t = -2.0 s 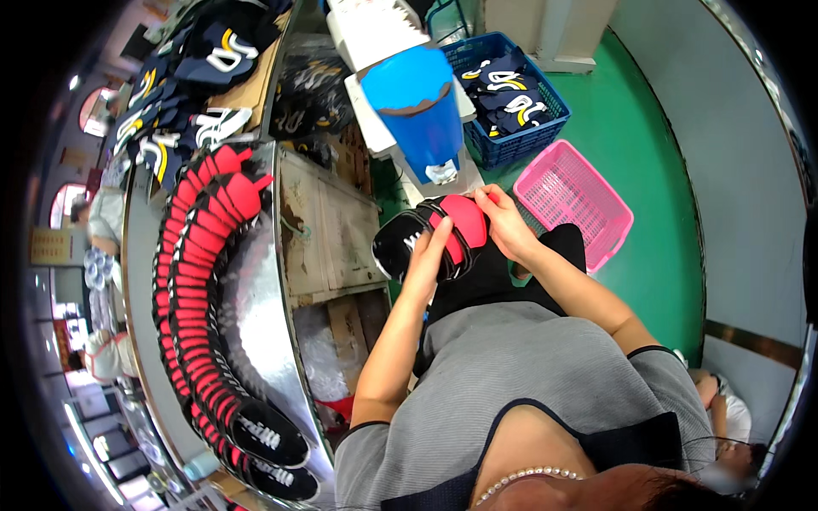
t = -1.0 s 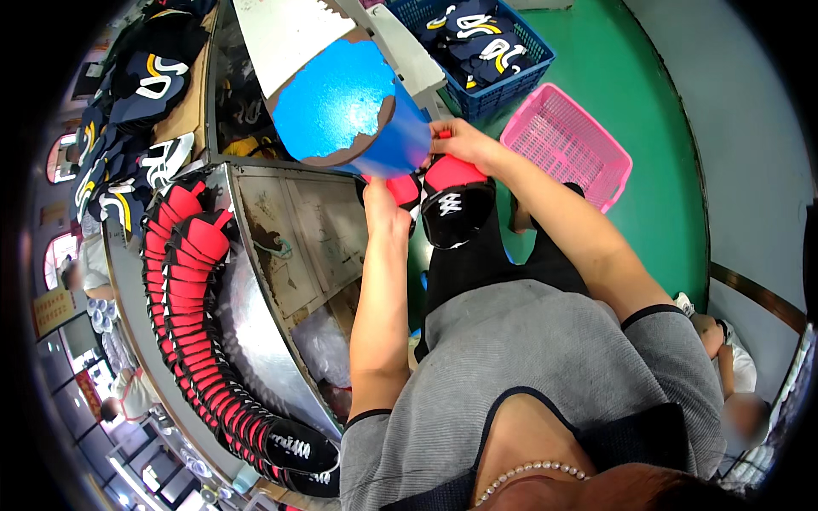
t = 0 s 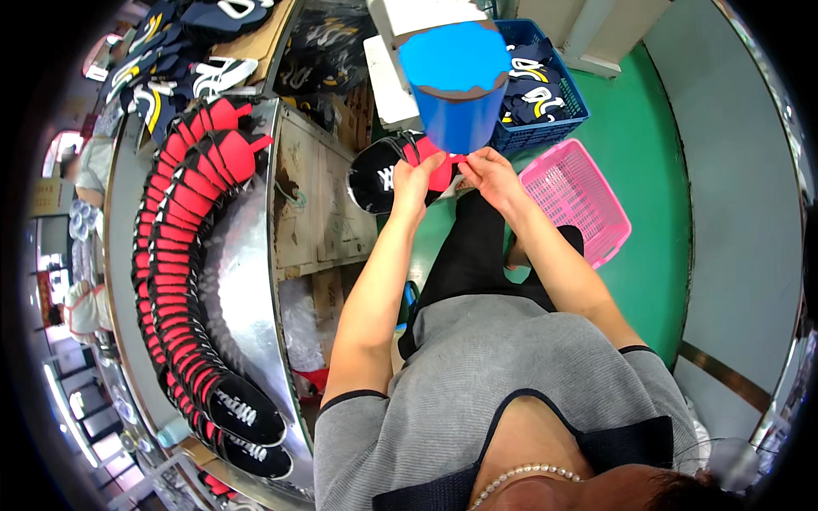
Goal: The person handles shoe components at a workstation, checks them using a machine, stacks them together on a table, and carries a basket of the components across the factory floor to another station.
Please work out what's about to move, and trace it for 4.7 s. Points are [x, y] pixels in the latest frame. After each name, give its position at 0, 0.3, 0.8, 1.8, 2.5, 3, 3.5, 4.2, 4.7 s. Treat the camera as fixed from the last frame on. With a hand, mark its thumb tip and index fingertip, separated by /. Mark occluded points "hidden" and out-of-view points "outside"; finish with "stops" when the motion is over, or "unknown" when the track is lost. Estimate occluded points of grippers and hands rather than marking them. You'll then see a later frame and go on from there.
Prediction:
red and black shoe upper: [403, 170] [425, 183] [344, 247] [260, 427] [261, 416] [262, 445] [378, 331] [558, 143] [519, 184]
long stack of red and black shoe uppers: [173, 281] [173, 281] [173, 281] [173, 281] [172, 314] [155, 334] hidden [613, 174] [566, 213]
left hand: [444, 156]/[442, 147] [432, 150]/[435, 148] [348, 230]/[353, 224] [224, 406]/[231, 406] [224, 389]/[231, 388] [222, 414]/[236, 410] outside/[163, 509] [599, 163]/[583, 155] [551, 206]/[535, 205]
right hand: [472, 153]/[475, 154] [489, 151]/[485, 157] [414, 160]/[402, 145] [245, 285]/[240, 274] [177, 279]/[164, 258] [162, 291]/[157, 284] unknown

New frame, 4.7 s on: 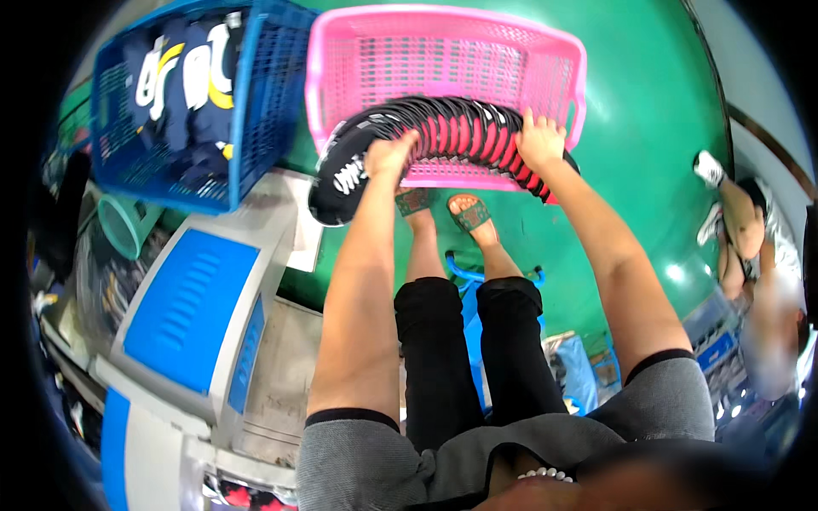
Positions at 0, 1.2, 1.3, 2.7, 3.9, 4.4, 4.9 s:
long stack of red and black shoe uppers: [447, 134] hidden hidden hidden hidden [504, 207] [504, 207]
short stack of red and black shoe uppers: hidden [274, 507] [277, 509] outside outside hidden [386, 389]
long stack of red and black shoe uppers: outside outside outside outside outside hidden [600, 397]
left hand: [419, 140]/[401, 156] [271, 501]/[269, 491] [272, 503]/[270, 493] [437, 510]/[440, 504] outside unknown
right hand: [518, 134]/[530, 118] [253, 496]/[239, 478] [253, 497]/[239, 479] [372, 508]/outside outside unknown

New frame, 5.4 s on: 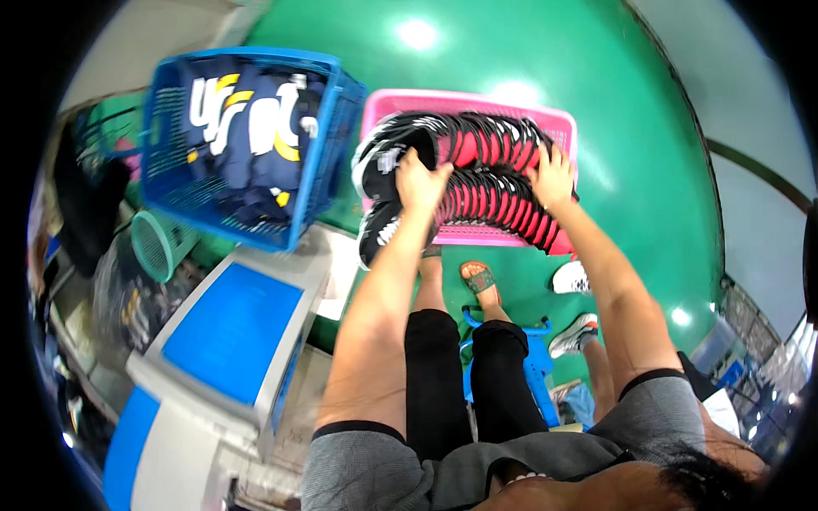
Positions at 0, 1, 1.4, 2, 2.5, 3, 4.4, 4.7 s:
long stack of red and black shoe uppers: hidden [268, 510] [270, 493] [268, 501] outside hidden [406, 227] [423, 209]
left hand: [451, 164]/[417, 152] outside outside outside outside outside [328, 275]/[328, 269] [323, 277]/[324, 275]
right hand: [533, 169]/[546, 145] outside [231, 508]/[206, 486] outside/[225, 494] outside unknown

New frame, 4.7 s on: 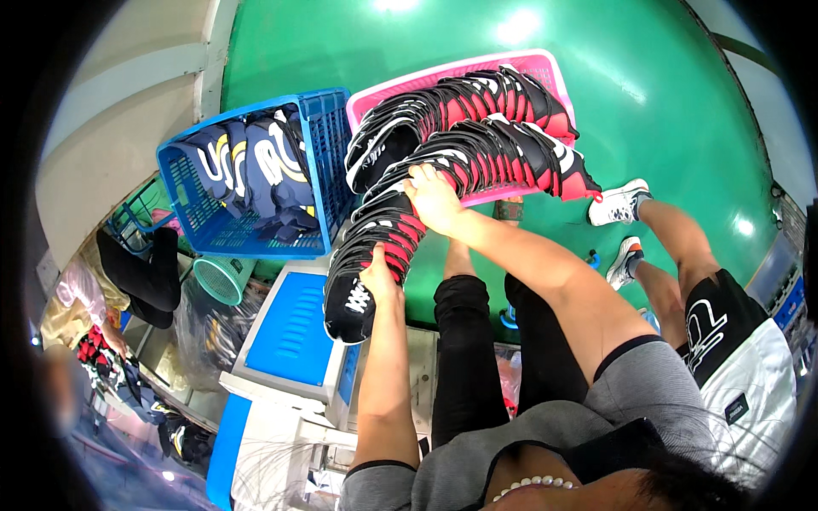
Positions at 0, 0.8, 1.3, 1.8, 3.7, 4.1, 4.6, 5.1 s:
long stack of red and black shoe uppers: [447, 166] [498, 155] [485, 158] [472, 166] [468, 1] outside outside hidden
pink plastic basket: [460, 130] [460, 130] [466, 135] [466, 141] outside outside outside [155, 4]
left hand: [378, 243]/[379, 242] [453, 95]/[454, 107] [368, 136]/[349, 139] [351, 155]/[372, 156] unknown
right hand: [415, 196]/[412, 182] [517, 85]/[515, 74] [556, 96]/[575, 89] [545, 91]/[569, 94] outside/[567, 22] outside unknown

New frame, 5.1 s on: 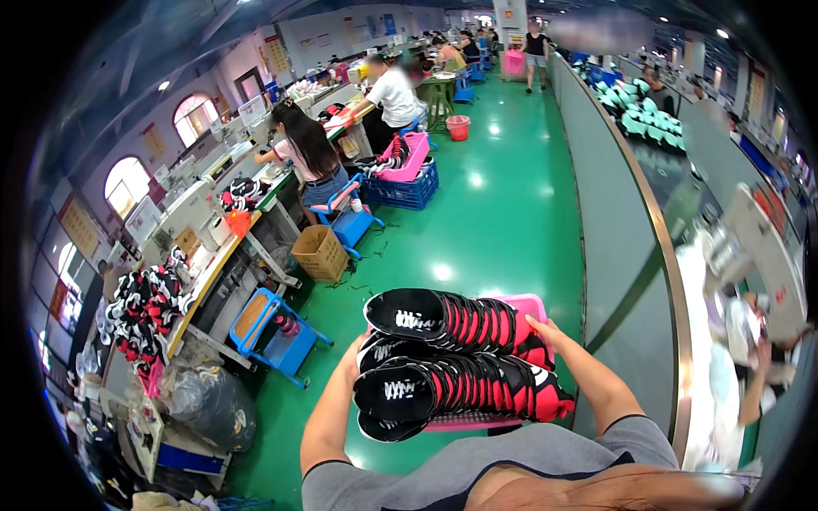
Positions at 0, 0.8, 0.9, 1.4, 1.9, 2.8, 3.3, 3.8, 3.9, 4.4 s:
long stack of red and black shoe uppers: [460, 387] [437, 208] [436, 201] [423, 199] [415, 216] [409, 212] stops
pink plastic basket: [460, 362] [429, 192] [427, 185] [406, 191] [399, 211] [405, 215] stops
left hand: [377, 323]/[391, 323] [369, 202]/[380, 202] [369, 202]/[380, 201] [376, 222]/[384, 221] [377, 247]/[387, 248] [387, 215]/[383, 221] [371, 145]/[362, 142] [380, 154]/[369, 151] stops
right hand: [532, 303]/[547, 308] [444, 167]/[458, 173] [436, 162]/[450, 166] [402, 175]/[411, 175] [396, 198]/[402, 197] [403, 173]/[402, 177] [404, 134]/[404, 132] [407, 136]/[412, 130] [409, 136]/[414, 131] [410, 125]/[407, 121]

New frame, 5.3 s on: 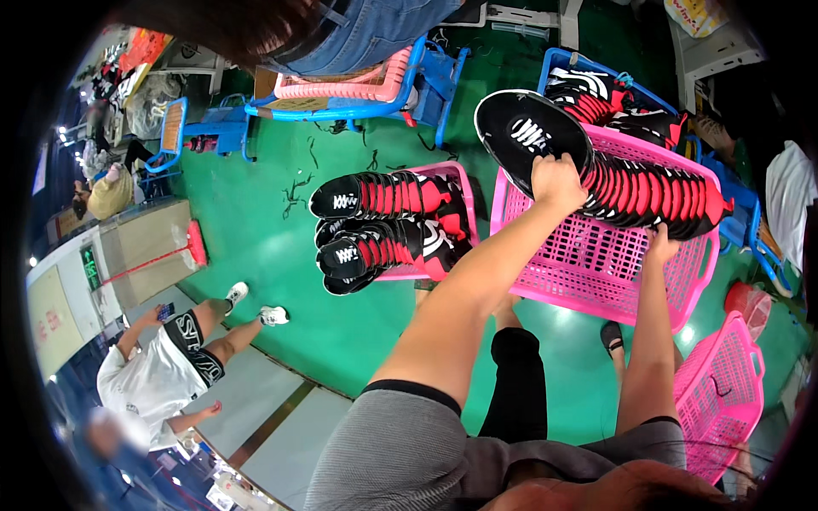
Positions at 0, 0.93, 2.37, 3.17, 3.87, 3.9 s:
curved stack of red and black shoe uppers: [613, 185] [134, 317] [171, 486] [365, 487] outside outside
left hand: [583, 188]/[568, 170] [167, 358]/[147, 347] [177, 407]/[144, 376] [361, 395]/[362, 378] [253, 398]/[255, 398] [248, 386]/[250, 387]
right hand: [661, 224]/[675, 221] [203, 266]/[192, 248] [356, 495]/[387, 508] [491, 440]/[504, 451] [459, 445]/[471, 449] [452, 436]/[464, 437]

